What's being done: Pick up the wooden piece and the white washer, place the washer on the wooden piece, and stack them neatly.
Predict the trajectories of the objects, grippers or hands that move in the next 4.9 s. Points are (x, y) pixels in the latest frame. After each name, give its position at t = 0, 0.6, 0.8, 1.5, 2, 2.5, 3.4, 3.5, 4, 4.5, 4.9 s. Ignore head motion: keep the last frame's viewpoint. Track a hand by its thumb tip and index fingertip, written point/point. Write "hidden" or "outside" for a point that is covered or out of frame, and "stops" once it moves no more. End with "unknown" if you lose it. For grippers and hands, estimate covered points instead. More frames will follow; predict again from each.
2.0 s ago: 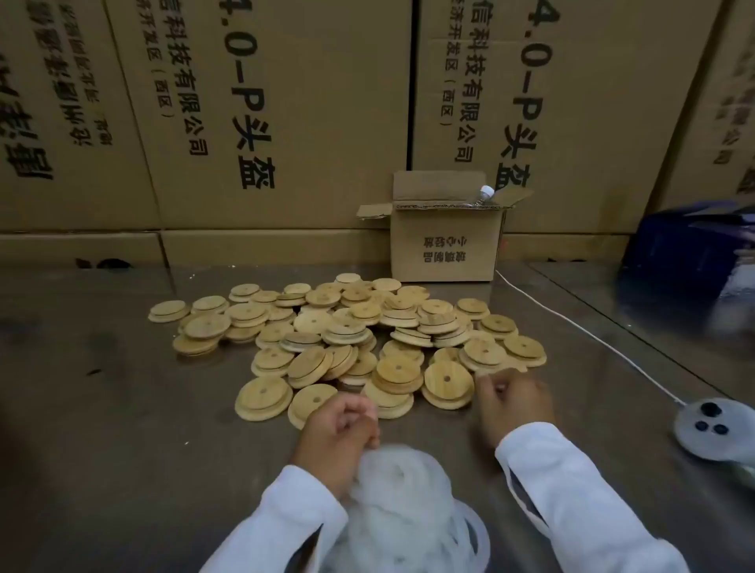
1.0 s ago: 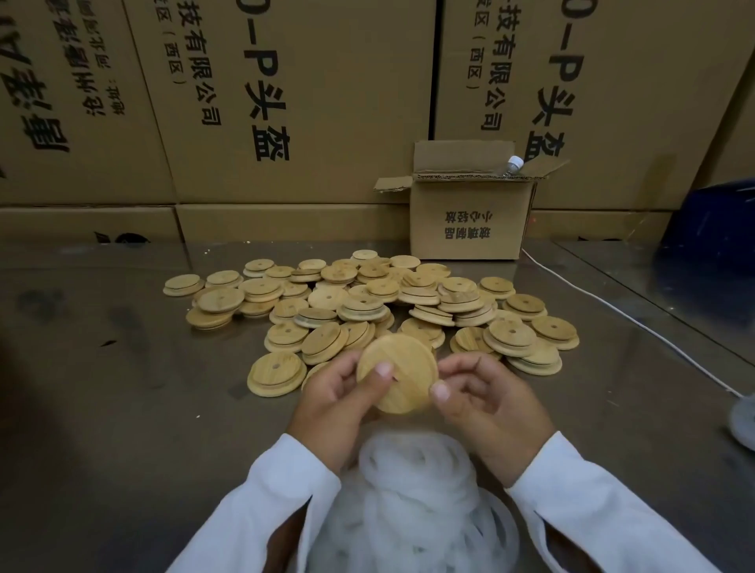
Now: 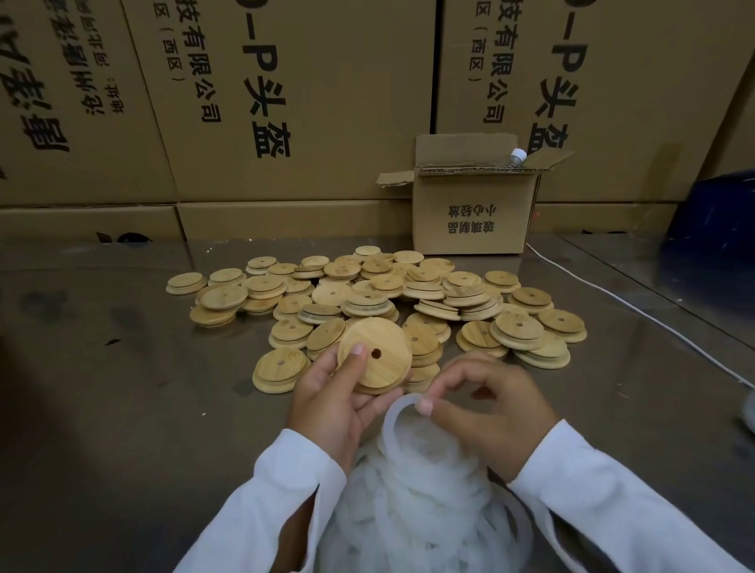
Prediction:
round wooden lid: (375, 354) (448, 380) (450, 382) (438, 379) (428, 370) (436, 368) (415, 373) (412, 367) (425, 383) (414, 372) (420, 376)
white silicone washer: (419, 431) (449, 377) (449, 380) (438, 370) (429, 366) (434, 368) (415, 373) (413, 367) (425, 384) (413, 371) (420, 376)
left hand: (366, 341)/(378, 330) (441, 365)/(459, 354) (434, 368)/(461, 359) (423, 369)/(448, 353) (408, 361)/(434, 348) (441, 385)/(431, 346) (440, 369)/(413, 364) (416, 367)/(406, 358) (425, 372)/(425, 353) (433, 366)/(401, 354) (425, 375)/(412, 341)
right hand: (407, 405)/(420, 410) (462, 347)/(463, 346) (462, 346)/(470, 349) (460, 342)/(459, 345) (452, 342)/(455, 346) (465, 340)/(466, 351) (434, 360)/(446, 353) (435, 355)/(446, 356) (453, 352)/(455, 363) (435, 364)/(446, 361) (452, 354)/(451, 363)

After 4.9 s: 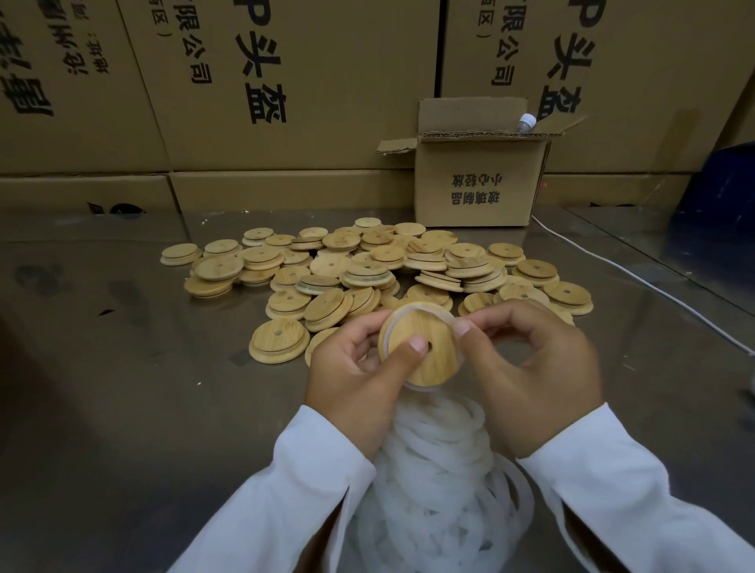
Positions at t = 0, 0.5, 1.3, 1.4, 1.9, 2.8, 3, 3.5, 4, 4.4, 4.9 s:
round wooden lid: (421, 345) (428, 356) (424, 348) (425, 350) (425, 362) (420, 344) (432, 338) (568, 323) (617, 350) stops
white silicone washer: (421, 344) (428, 356) (425, 348) (426, 350) (425, 362) (420, 345) (432, 338) (566, 325) (617, 349) stops
left hand: (426, 343)/(413, 309) (431, 351)/(429, 318) (432, 344)/(414, 310) (437, 340)/(416, 310) (423, 353)/(422, 324) (413, 339)/(412, 310) (428, 346)/(419, 306) (399, 329)/(399, 313) (397, 325)/(397, 311) (390, 320)/(381, 299) (387, 316)/(380, 299)
right hand: (455, 322)/(454, 330) (465, 321)/(460, 329) (457, 320)/(454, 324) (459, 319)/(456, 323) (457, 327)/(455, 337) (446, 326)/(426, 339) (442, 337)/(438, 326) (600, 306)/(602, 300) (638, 335)/(650, 348) (470, 336)/(458, 325) (413, 304)/(435, 318)

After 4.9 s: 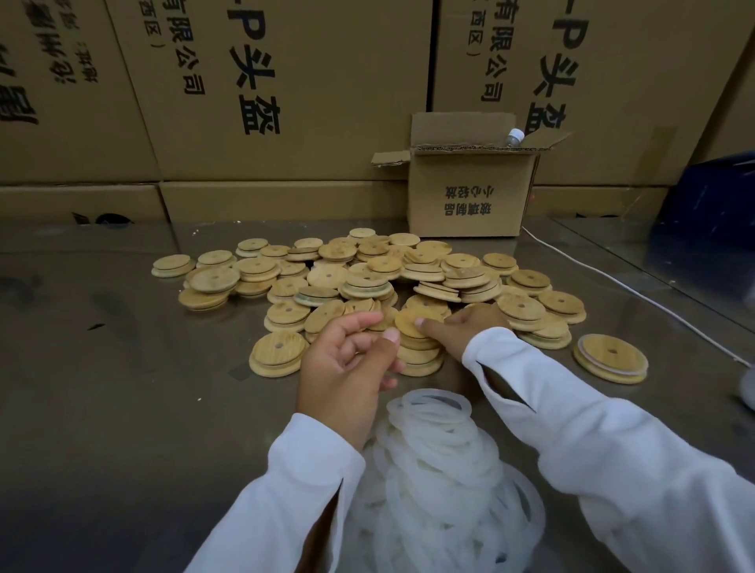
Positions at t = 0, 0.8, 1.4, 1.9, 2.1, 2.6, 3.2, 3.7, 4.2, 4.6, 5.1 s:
round wooden lid: (418, 325) (419, 354) (386, 338) (420, 347) (442, 361) (453, 370) (448, 361) (440, 373) (426, 366) (433, 360) (436, 376)
white silicone washer: hidden (435, 407) (444, 379) (427, 379) (439, 358) (445, 361) (441, 357) (432, 372) (423, 365) (430, 361) (434, 374)
left hand: (394, 329)/(387, 311) (401, 342)/(414, 332) (369, 329)/(376, 321) (388, 323)/(408, 329) (395, 322)/(436, 340) (432, 363)/(449, 342) (428, 355)/(437, 334) (437, 360)/(436, 342) (413, 346)/(427, 338) (431, 347)/(420, 334) (437, 355)/(444, 344)
right hand: (414, 315)/(435, 329) (453, 347)/(463, 355) (460, 362)/(461, 368) (454, 354)/(449, 359) (463, 340)/(463, 344) (469, 335)/(470, 346) (463, 336)/(468, 342) (455, 347)/(461, 355) (451, 346)/(457, 358) (451, 350)/(462, 343) (460, 349)/(458, 360)

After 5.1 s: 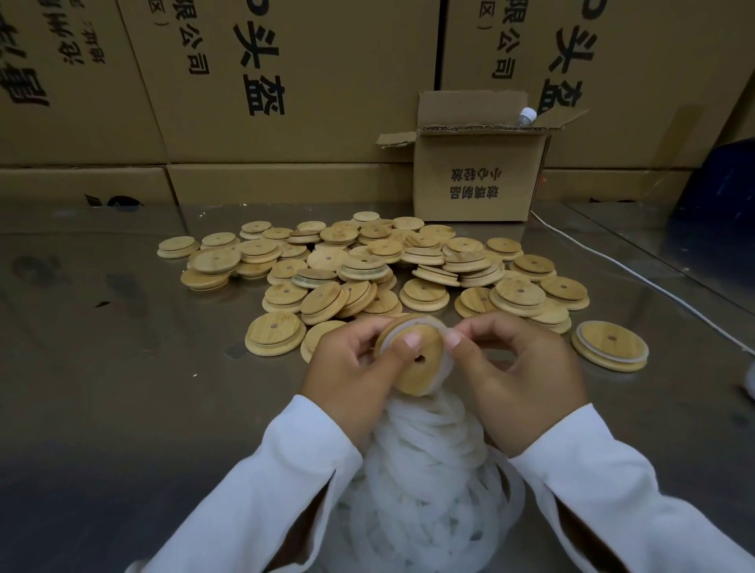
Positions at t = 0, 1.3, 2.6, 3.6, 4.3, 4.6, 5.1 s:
round wooden lid: (414, 356) (418, 357) (401, 342) (403, 343) (405, 342) (408, 343) (412, 347)
white silicone washer: (416, 354) (421, 357) (404, 342) (405, 344) (406, 343) (409, 344) (412, 347)
left hand: (423, 336)/(430, 326) (416, 329)/(422, 327) (392, 324)/(403, 311) (400, 328)/(404, 317) (406, 326)/(401, 318) (406, 332)/(407, 320) (422, 330)/(410, 322)

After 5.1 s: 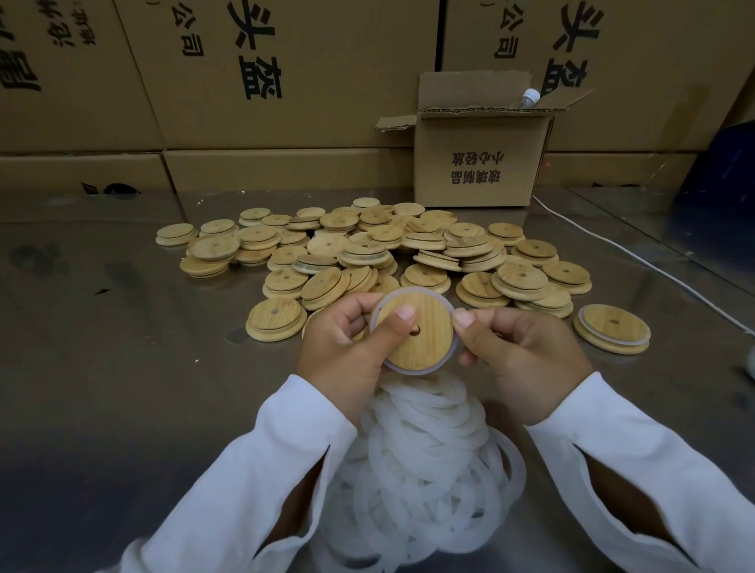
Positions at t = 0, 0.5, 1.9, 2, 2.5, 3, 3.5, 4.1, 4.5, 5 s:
round wooden lid: (414, 331) (417, 332) (618, 312) stops
white silicone washer: (414, 331) (417, 332) (618, 311) stops
round wooden lid: hidden hidden (407, 319) (413, 325) (378, 335) (354, 317) (353, 314) (394, 328) (430, 368) (414, 349)
white silicone washer: hidden hidden hidden hidden hidden (416, 380) (426, 375) (424, 348) (428, 354) (414, 343)
left hand: (424, 313)/(411, 306) (410, 316)/(416, 301) (340, 311)/(339, 304) (341, 311)/(340, 304) (388, 309)/(392, 310) (344, 297)/(352, 286) (341, 296)/(351, 283) (391, 315)/(407, 303) (420, 352)/(436, 328) (400, 342)/(418, 310)
right hand: (448, 309)/(444, 333) (436, 323)/(432, 319) (388, 321)/(413, 275) (396, 325)/(418, 274) (369, 376)/(378, 288) (418, 357)/(431, 371) (435, 356)/(438, 360) (433, 315)/(437, 313) (433, 311)/(440, 309) (435, 310)/(436, 319)

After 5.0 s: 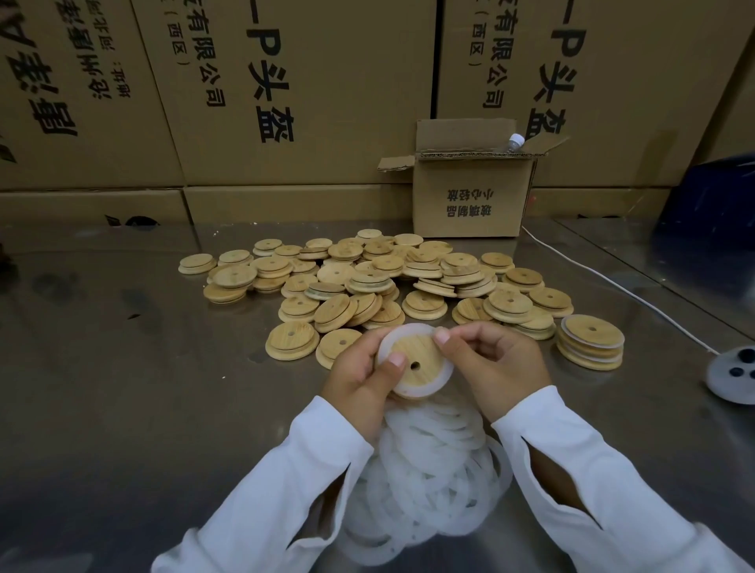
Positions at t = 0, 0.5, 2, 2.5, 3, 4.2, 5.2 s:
round wooden lid: (415, 364) (413, 358) (415, 354) (411, 359) (407, 355) (400, 356) (413, 359)
left hand: (404, 358)/(418, 332) (404, 350)/(418, 328) (424, 354)/(418, 327) (409, 346)/(414, 328) (401, 340)/(408, 332) (393, 330)/(399, 321) (400, 342)/(410, 326)

